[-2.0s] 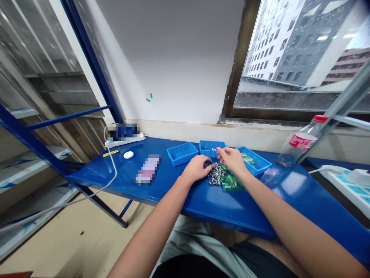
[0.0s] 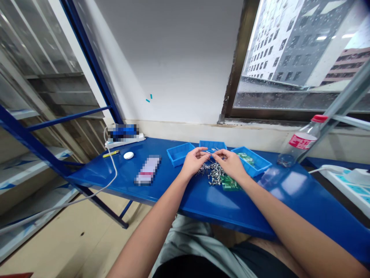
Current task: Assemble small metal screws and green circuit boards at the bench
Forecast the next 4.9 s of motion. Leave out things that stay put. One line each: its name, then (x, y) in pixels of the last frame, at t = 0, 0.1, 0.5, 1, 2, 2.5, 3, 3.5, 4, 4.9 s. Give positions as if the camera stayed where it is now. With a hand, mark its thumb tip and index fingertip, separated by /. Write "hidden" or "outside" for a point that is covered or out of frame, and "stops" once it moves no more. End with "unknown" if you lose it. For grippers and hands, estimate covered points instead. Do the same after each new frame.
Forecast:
left hand: (211, 156)/(208, 150) (211, 155)/(208, 150) (212, 157)/(210, 150) (212, 163)/(213, 160) (208, 164)/(212, 163) (206, 165)/(211, 164) (206, 167)/(211, 165) (207, 156)/(209, 153) (211, 157)/(209, 151) (212, 156)/(211, 151)

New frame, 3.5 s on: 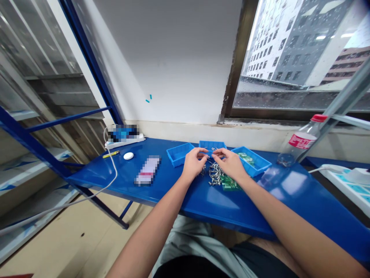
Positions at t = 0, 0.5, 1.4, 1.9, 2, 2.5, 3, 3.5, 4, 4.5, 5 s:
left hand: (207, 157)/(208, 153) (211, 157)/(209, 152) (212, 156)/(211, 151) (212, 157)/(213, 150) (213, 156)/(213, 152) (210, 159)/(212, 157) (211, 156)/(211, 156) (212, 160)/(212, 158) (209, 157)/(211, 154) (211, 156)/(214, 154) (196, 151)/(199, 147)
right hand: (213, 155)/(213, 154) (211, 159)/(211, 158) (211, 158)/(213, 155) (213, 158)/(212, 154) (214, 158)/(212, 155) (212, 158)/(211, 156) (213, 159)/(211, 158) (213, 158)/(212, 156) (213, 159)/(210, 156) (213, 158)/(209, 156) (204, 174)/(200, 168)

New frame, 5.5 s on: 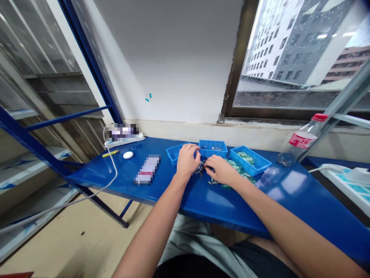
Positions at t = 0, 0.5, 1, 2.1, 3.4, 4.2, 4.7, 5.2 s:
small metal screw: (203, 165) (208, 158) (208, 154) (210, 153) (211, 153) (219, 145) (214, 151) (209, 157)
left hand: (198, 152)/(202, 150) (207, 153)/(210, 152) (207, 154)/(203, 143) (211, 155)/(210, 152) (211, 153)/(213, 153) (211, 166)/(212, 160) (210, 163)/(213, 160) (209, 161)/(211, 148)
right hand: (206, 169)/(204, 170) (212, 158)/(209, 157) (210, 158)/(208, 157) (212, 157)/(210, 155) (211, 156)/(209, 157) (218, 147)/(217, 154) (214, 152)/(214, 159) (210, 157)/(211, 156)

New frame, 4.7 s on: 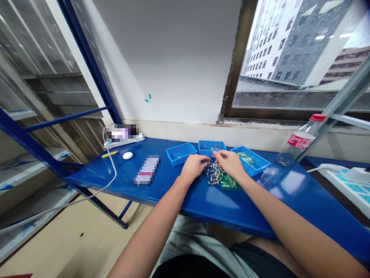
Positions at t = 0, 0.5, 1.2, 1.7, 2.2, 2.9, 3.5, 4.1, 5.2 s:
left hand: (210, 163)/(213, 160) (209, 161)/(210, 148) (211, 155)/(212, 156) (209, 161)/(211, 157) (210, 158)/(210, 154) (207, 161)/(210, 154) (211, 158)/(212, 157) (209, 159)/(207, 149) (192, 152)/(195, 150)
right hand: (213, 152)/(214, 159) (210, 158)/(210, 157) (213, 158)/(211, 156) (211, 159)/(211, 157) (213, 160)/(210, 158) (211, 162)/(210, 157) (213, 160)/(210, 158) (211, 158)/(211, 155) (205, 171)/(200, 166)

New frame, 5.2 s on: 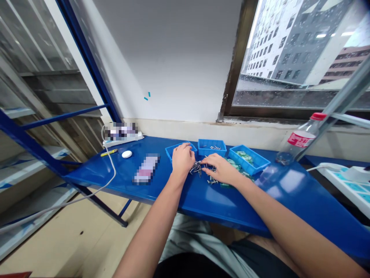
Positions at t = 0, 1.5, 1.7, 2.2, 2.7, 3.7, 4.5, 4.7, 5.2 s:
left hand: (191, 150)/(195, 149) (207, 154)/(208, 145) (208, 157)/(206, 142) (209, 154)/(211, 152) (207, 154)/(204, 142) (210, 154)/(209, 150) stops
right hand: (204, 170)/(200, 165) (210, 157)/(208, 157) (210, 156)/(209, 153) (211, 155)/(211, 154) (210, 155)/(208, 154) (210, 156)/(209, 157) (213, 151)/(212, 152) stops

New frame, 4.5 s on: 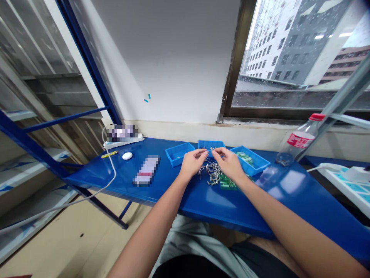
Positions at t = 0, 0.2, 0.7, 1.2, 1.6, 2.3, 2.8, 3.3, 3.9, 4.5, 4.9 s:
small metal screw: (211, 151) (211, 151) (211, 152) (210, 153) (210, 153) (210, 154) (209, 153) (218, 145) (213, 147) (210, 156) (211, 157)
left hand: (208, 154)/(209, 151) (209, 154)/(209, 150) (209, 155)/(207, 152) (207, 153)/(203, 146) (208, 154)/(201, 146) (209, 153)/(204, 143) (206, 154)/(207, 149) (214, 168)/(215, 162) (205, 163)/(211, 163) (208, 158)/(209, 151) (211, 159)/(210, 150)
right hand: (213, 152)/(212, 153) (213, 153)/(212, 154) (213, 153)/(212, 154) (213, 154)/(211, 155) (212, 154)/(211, 154) (212, 155)/(210, 156) (211, 154)/(213, 157) (217, 148)/(215, 150) (213, 147)/(216, 153) (214, 159)/(209, 157) (213, 161)/(211, 159)

